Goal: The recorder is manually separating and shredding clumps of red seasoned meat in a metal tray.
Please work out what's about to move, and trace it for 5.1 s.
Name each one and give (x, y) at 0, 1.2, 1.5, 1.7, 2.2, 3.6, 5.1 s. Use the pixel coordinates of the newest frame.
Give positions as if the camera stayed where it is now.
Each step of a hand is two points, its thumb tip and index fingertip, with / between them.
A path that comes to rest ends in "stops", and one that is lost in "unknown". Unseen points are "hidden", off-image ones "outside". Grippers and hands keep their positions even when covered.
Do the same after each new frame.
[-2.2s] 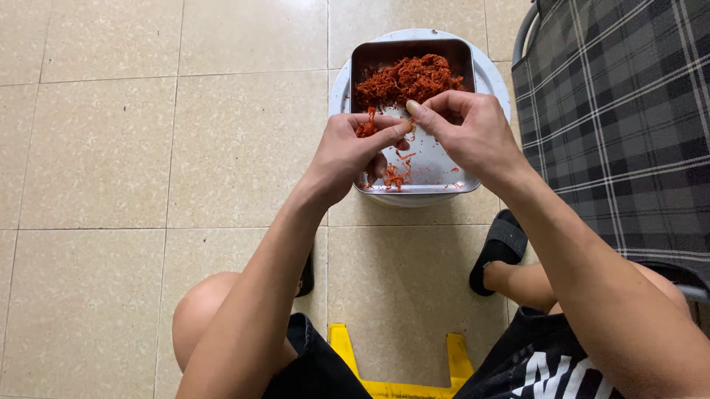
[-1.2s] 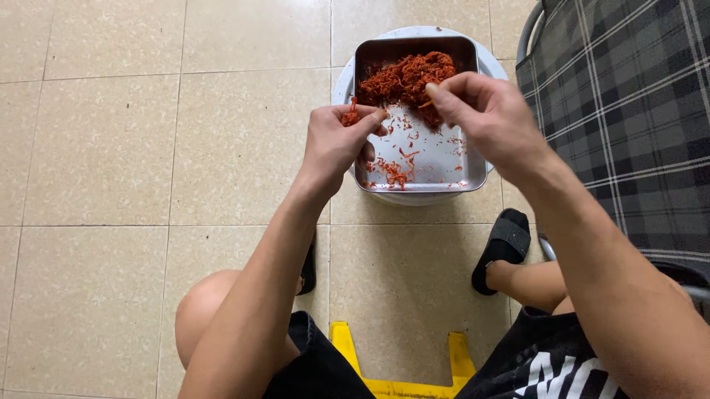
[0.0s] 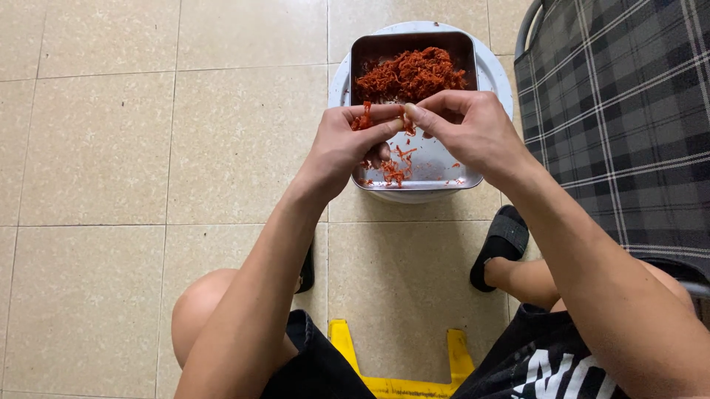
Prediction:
clump of red seasoned meat: (365, 121) (372, 122) (366, 117) (368, 118) (380, 124) (381, 125) (378, 120)
left hand: (397, 122)/(405, 109) (409, 123)/(402, 81) (398, 119)/(392, 85) (403, 120)/(396, 87) (417, 125)/(414, 90) (417, 127)/(414, 86) (411, 110)/(416, 121)
right hand: (411, 113)/(412, 117) (411, 115)/(415, 124) (431, 106)/(427, 119) (427, 117)/(428, 112) (421, 116)/(424, 118) (419, 116)/(423, 122) (428, 107)/(424, 119)

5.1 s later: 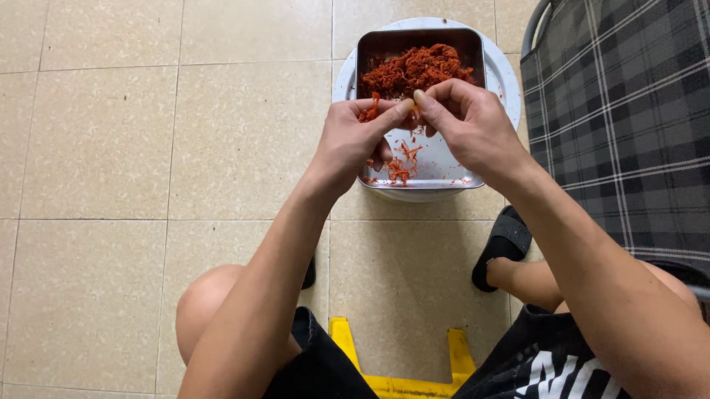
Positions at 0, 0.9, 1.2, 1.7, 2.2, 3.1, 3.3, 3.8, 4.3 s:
clump of red seasoned meat: (371, 113) (370, 126) (370, 127) (358, 107) (379, 132) (382, 131) (389, 130) (369, 115) (371, 108)
small pile of fine meat shreds: (398, 170) (398, 170) (398, 170) (392, 176) (396, 182) (382, 182) stops
left hand: (402, 103)/(409, 113) (400, 132)/(395, 134) (399, 133)/(393, 130) (390, 96)/(391, 107) (388, 76)/(403, 105) (378, 89)/(402, 101) (379, 90)/(399, 105) (400, 102)/(400, 105) (398, 107)/(405, 97)
right hand: (420, 98)/(417, 110) (418, 129)/(417, 115) (415, 132)/(415, 117) (406, 166)/(393, 167) (404, 166)/(392, 171) (396, 139)/(398, 122) (399, 133)/(406, 125) (412, 114)/(416, 113) (419, 92)/(415, 108)

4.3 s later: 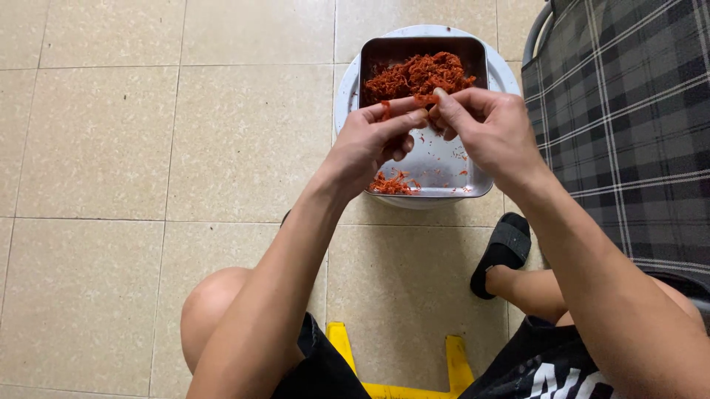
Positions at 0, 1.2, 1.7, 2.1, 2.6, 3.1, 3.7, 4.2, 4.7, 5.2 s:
clump of red seasoned meat: (388, 112) hidden hidden hidden hidden (392, 202) (406, 168) (394, 147) (407, 161) (393, 152)
right hand: (438, 99)/(432, 115) (550, 304)/(552, 295) outside/(533, 396) outside/(582, 393) (553, 342)/(562, 318) (446, 224)/(448, 217) (447, 160)/(444, 158) (454, 157)/(450, 158) (441, 151)/(441, 151) (444, 148)/(443, 152)

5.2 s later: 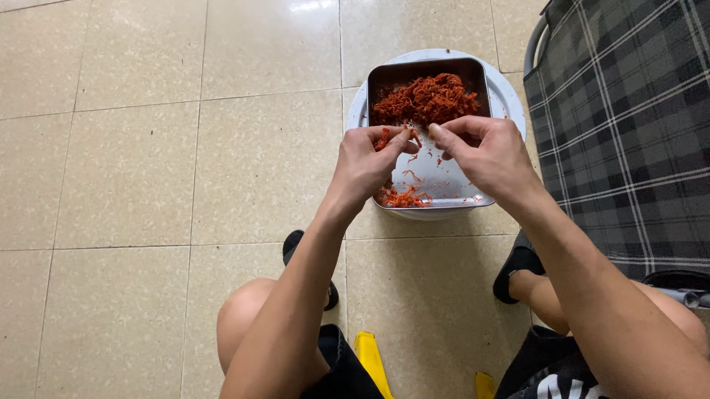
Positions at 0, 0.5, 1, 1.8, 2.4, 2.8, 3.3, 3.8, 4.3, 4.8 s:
clump of red seasoned meat: (384, 140) (373, 131) (382, 135) (387, 137) (378, 124) (377, 136) (371, 137) (366, 132) (376, 132) (365, 125)
left hand: (407, 132)/(413, 144) (394, 128)/(403, 134) (417, 126)/(416, 136) (420, 131)/(424, 138) (409, 122)/(414, 123) (409, 124)/(415, 134) (404, 126)/(405, 150) (400, 123)/(405, 135) (408, 123)/(408, 146) (400, 118)/(404, 132)
right hand: (433, 129)/(434, 135) (431, 127)/(434, 130) (437, 125)/(438, 129) (445, 116)/(442, 128) (419, 111)/(420, 114) (420, 115)/(416, 118) (410, 120)/(408, 129) (407, 113)/(404, 122) (414, 112)/(404, 129) (413, 105)/(406, 115)

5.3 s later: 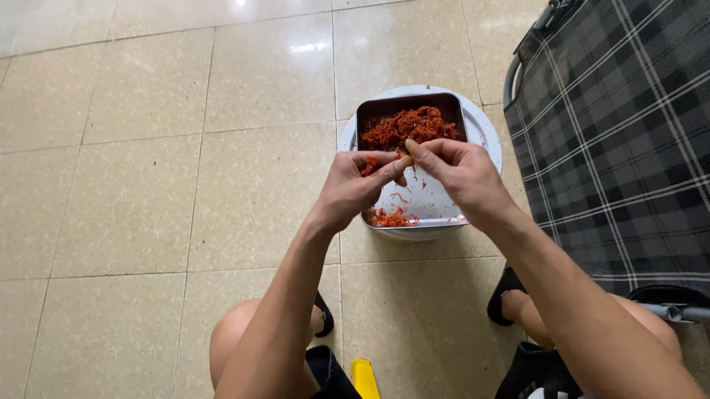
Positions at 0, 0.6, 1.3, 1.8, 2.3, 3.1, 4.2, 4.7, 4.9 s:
left hand: (403, 161)/(406, 177) (397, 156)/(401, 162) (404, 165)/(409, 163) (402, 168)/(406, 168) (403, 166)/(409, 168) (396, 164)/(404, 161) (391, 175)/(388, 184) (405, 181)/(407, 181) (410, 181)/(413, 181)
right hand: (416, 149)/(405, 160) (417, 146)/(407, 154) (413, 156)/(407, 163) (412, 158)/(409, 160) (409, 156)/(409, 162) (407, 158)/(408, 159) (410, 171)/(416, 170) (408, 166)/(408, 163) (412, 161)/(414, 161)

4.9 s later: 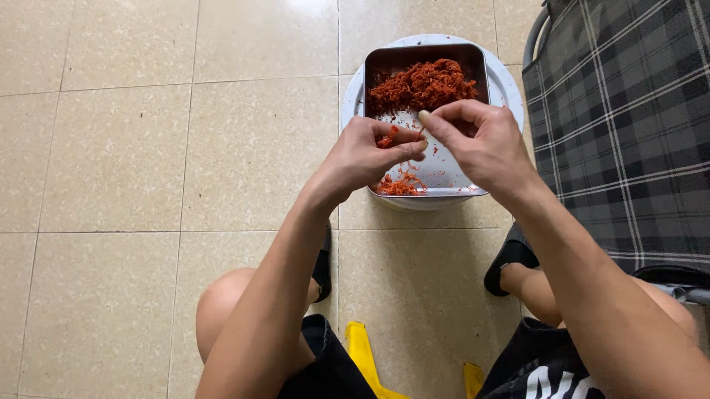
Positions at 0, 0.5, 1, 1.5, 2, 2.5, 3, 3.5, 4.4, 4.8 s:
clump of red seasoned meat: (387, 139) (383, 137) (379, 133) (381, 136) (383, 137) (384, 135) (379, 131) (360, 121) (368, 131) (367, 142)
left hand: (420, 145)/(423, 146) (417, 140)/(422, 145) (415, 134)/(420, 132) (414, 139)/(420, 136) (418, 139)/(424, 138) (418, 136)/(425, 129) (413, 130)/(418, 124) (393, 113)/(396, 115) (395, 129)/(390, 138) (400, 119)/(397, 133)
right hand: (425, 124)/(426, 123) (430, 119)/(426, 119) (435, 112)/(426, 118) (423, 124)/(424, 128) (422, 123)/(424, 132) (426, 116)/(419, 131) (421, 116)/(417, 123) (442, 98)/(437, 106) (418, 128)/(418, 126) (415, 134)/(426, 134)

